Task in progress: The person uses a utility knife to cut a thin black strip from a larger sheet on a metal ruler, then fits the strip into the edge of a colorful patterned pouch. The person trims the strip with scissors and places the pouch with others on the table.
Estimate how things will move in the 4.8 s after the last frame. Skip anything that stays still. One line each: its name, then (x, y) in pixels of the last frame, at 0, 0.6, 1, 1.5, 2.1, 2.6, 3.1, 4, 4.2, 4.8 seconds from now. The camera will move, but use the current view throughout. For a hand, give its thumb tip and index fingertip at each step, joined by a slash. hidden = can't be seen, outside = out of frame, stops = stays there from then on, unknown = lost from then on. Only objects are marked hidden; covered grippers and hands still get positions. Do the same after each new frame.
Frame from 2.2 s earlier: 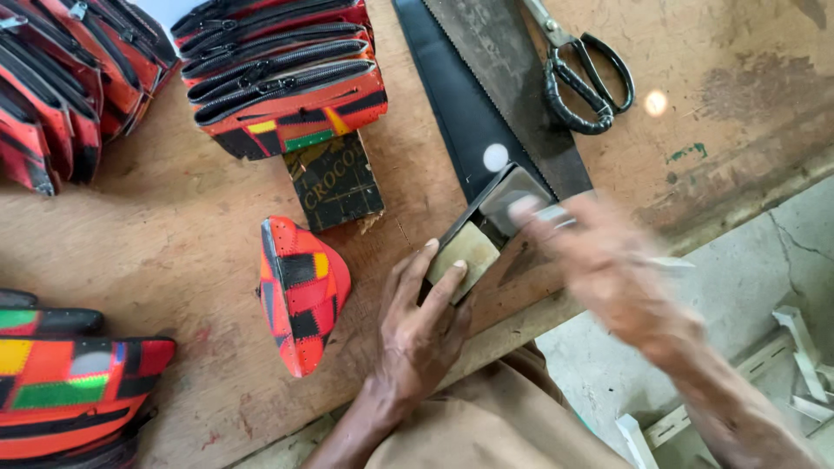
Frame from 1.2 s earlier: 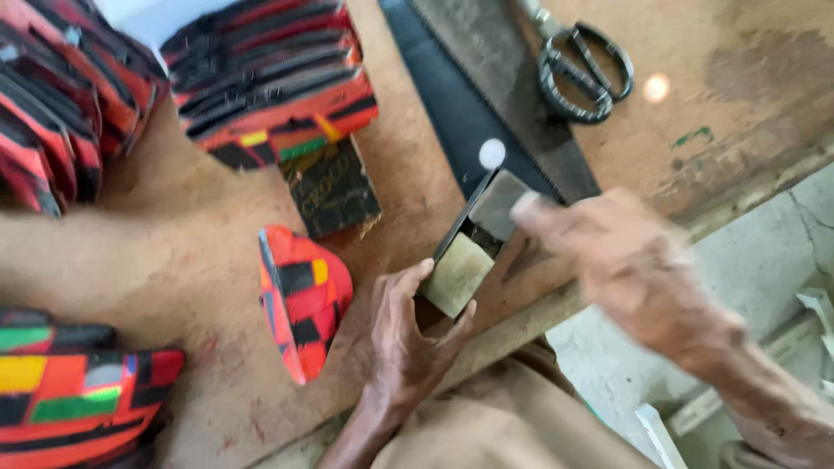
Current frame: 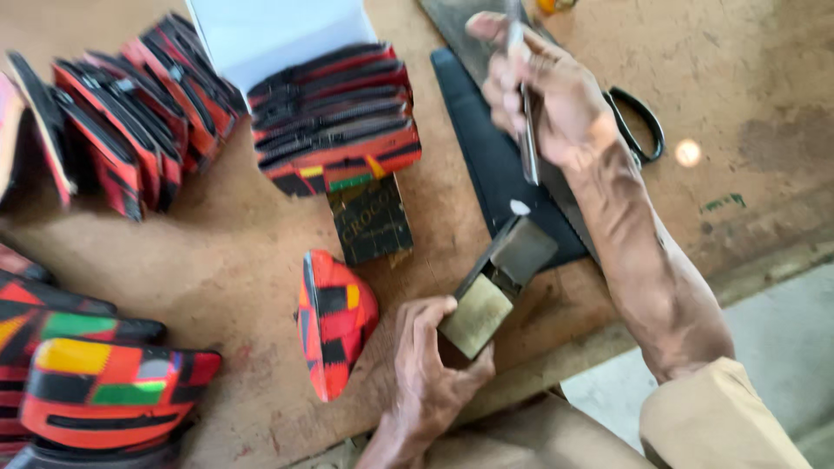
utility knife: (524, 91) (657, 111) (657, 167) (657, 253) (671, 246) (622, 274) (599, 278) (563, 284) (560, 285) (599, 246)
sharpening stone in dark box: (498, 287) (520, 256) (525, 260) (525, 263) (522, 268) (521, 271) (525, 267) (533, 262) stops
black-handled scissors: (623, 115) (750, 92) (775, 90) stops
left hand: (485, 344)/(450, 302) (497, 310)/(472, 276) (506, 311)/(479, 278) (510, 320)/(480, 265) (504, 326)/(477, 272) (504, 323)/(475, 267) (507, 327)/(477, 268) (501, 334)/(483, 289) (504, 334)/(477, 282) (504, 337)/(469, 280)
right hand: (515, 66)/(478, 43) (654, 63)/(633, 61) (668, 186)/(654, 162) (606, 270)/(556, 242) (595, 265)/(568, 234) (610, 282)/(548, 261) (593, 265)/(556, 222) (539, 293)/(549, 258) (534, 295)/(541, 264) (612, 285)/(597, 245)

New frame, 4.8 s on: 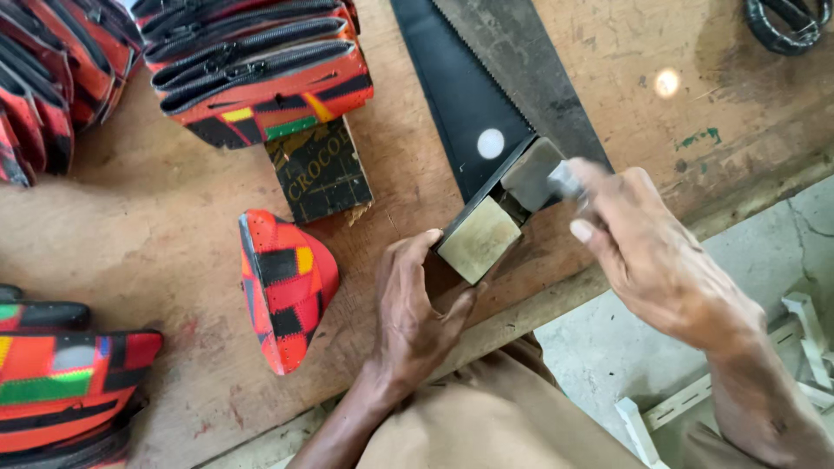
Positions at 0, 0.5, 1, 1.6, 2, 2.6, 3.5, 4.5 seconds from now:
utility knife: (573, 186) (605, 222) (561, 242) (542, 239) (526, 236) (605, 222) (568, 236) (598, 220)
left hand: (473, 290)/(434, 231) (475, 290)/(416, 234) (472, 290)/(411, 228) (475, 294)/(416, 230) (471, 290)/(414, 233) (467, 294)/(405, 236) (471, 294)/(403, 229) (469, 295)/(404, 229)
right hand: (586, 228)/(570, 185) (584, 240)/(486, 209) (553, 259)/(478, 253) (513, 296)/(471, 251) (564, 257)/(495, 243) (591, 241)/(520, 222) (549, 240)/(469, 257) (546, 219)/(485, 197)

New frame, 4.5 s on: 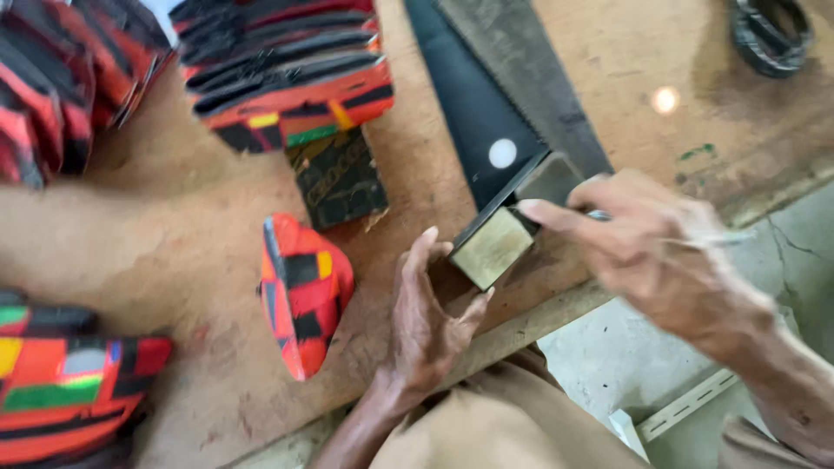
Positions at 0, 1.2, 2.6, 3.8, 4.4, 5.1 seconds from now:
utility knife: (619, 221) (508, 268) (607, 228) (562, 285) (569, 286) (576, 282)
sharpening stone in dark box: (515, 220) (650, 73) stops
tapered metal saw blade used as ruler: (519, 70) (519, 70) (519, 70) (461, 88) (454, 90) (460, 83)
black leather sheet: (473, 111) (473, 111) (496, 114) (559, 115) stops
left hand: (486, 298)/(427, 231) (487, 266)/(483, 263) (495, 227)/(498, 193) (473, 74)/(461, 17) (478, 70)/(458, 6) (484, 70)/(463, 4)
right hand: (567, 222)/(509, 199) (505, 286)/(510, 203) (583, 237)/(611, 217) (540, 292)/(561, 253) (537, 290)/(555, 248) (551, 289)/(566, 231)

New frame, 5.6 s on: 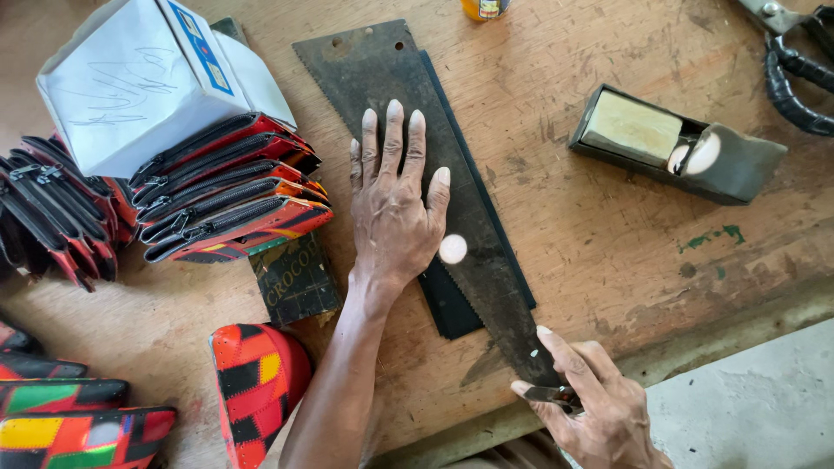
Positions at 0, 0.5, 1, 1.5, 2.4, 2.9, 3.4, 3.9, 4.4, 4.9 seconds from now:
utility knife: (558, 395) (553, 392) (554, 391) (558, 388) (552, 399) (555, 401) (555, 398) (557, 389) (562, 395) (569, 249)
tapered metal saw blade used as ruler: (425, 180) (426, 176) (431, 175) (433, 174) (425, 182) (426, 178) (431, 175) (432, 168) (445, 182) (442, 191)
left hand: (444, 173)/(415, 114) (446, 172)/(418, 114) (446, 168)/(418, 110) (448, 168)/(419, 110) (445, 173)/(414, 114) (448, 171)/(416, 110) (451, 169)/(420, 113) (450, 164)/(417, 109) (486, 247)/(415, 109) (479, 242)/(426, 105)
right hand: (523, 388)/(548, 326) (521, 386)/(545, 328) (521, 382)/(544, 324) (527, 385)/(546, 325) (528, 390)/(546, 333) (526, 386)/(547, 329) (530, 385)/(548, 327) (533, 377)/(547, 324) (533, 378)/(549, 326) (566, 247)/(563, 230)

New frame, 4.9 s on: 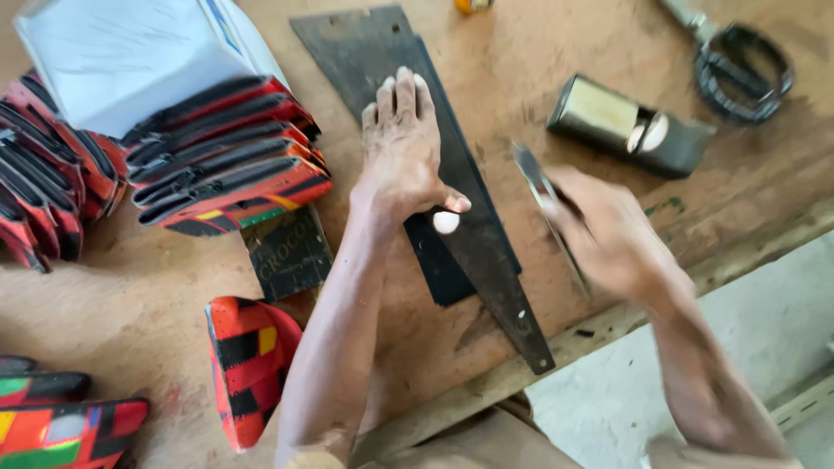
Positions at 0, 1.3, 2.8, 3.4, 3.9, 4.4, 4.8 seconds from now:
utility knife: (550, 208) (444, 77) (545, 265) (457, 39) (468, 84) (521, 205) (520, 139)
tapered metal saw blade used as ruler: (425, 163) (432, 151) (434, 135) (434, 144) (427, 149) (431, 134) (430, 143)
left hand: (460, 213)/(410, 77) (463, 175)/(422, 60) (478, 197)/(417, 60) (478, 207)/(424, 65) (446, 151)/(422, 56) (466, 198)/(419, 76) (469, 200)/(416, 72)
right hand: (549, 206)/(543, 193) (406, 60)/(411, 29) (542, 260)/(532, 237) (432, 18)/(441, 21) (448, 78)/(457, 71) (508, 197)/(521, 199) (527, 153)/(520, 150)

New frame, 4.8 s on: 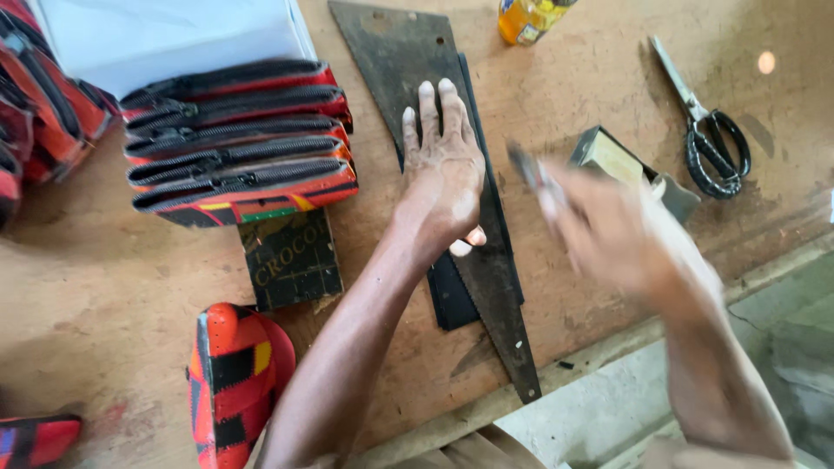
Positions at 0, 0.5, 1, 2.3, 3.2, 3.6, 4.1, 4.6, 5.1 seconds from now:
utility knife: (545, 189) (498, 76) (525, 178) (585, 226) (501, 83) (533, 198) (548, 347) (535, 106) (495, 42)
thin black strip: hidden hidden hidden hidden hidden hidden (530, 195) (530, 195) (521, 178)
left hand: (470, 233)/(449, 99) (474, 236)/(454, 102) (473, 241)/(453, 115) (492, 281)/(469, 160) (487, 276)/(463, 164) (487, 275)/(465, 165) (484, 272)/(460, 158) (498, 280)/(472, 160) (488, 275)/(469, 163)
right hand: (554, 204)/(539, 198) (483, 57)/(486, 68) (506, 169)/(506, 147) (551, 238)/(581, 184) (479, 54)/(489, 69) (498, 168)/(503, 153) (540, 345)/(536, 314) (514, 128)/(534, 104) (482, 65)/(484, 50)

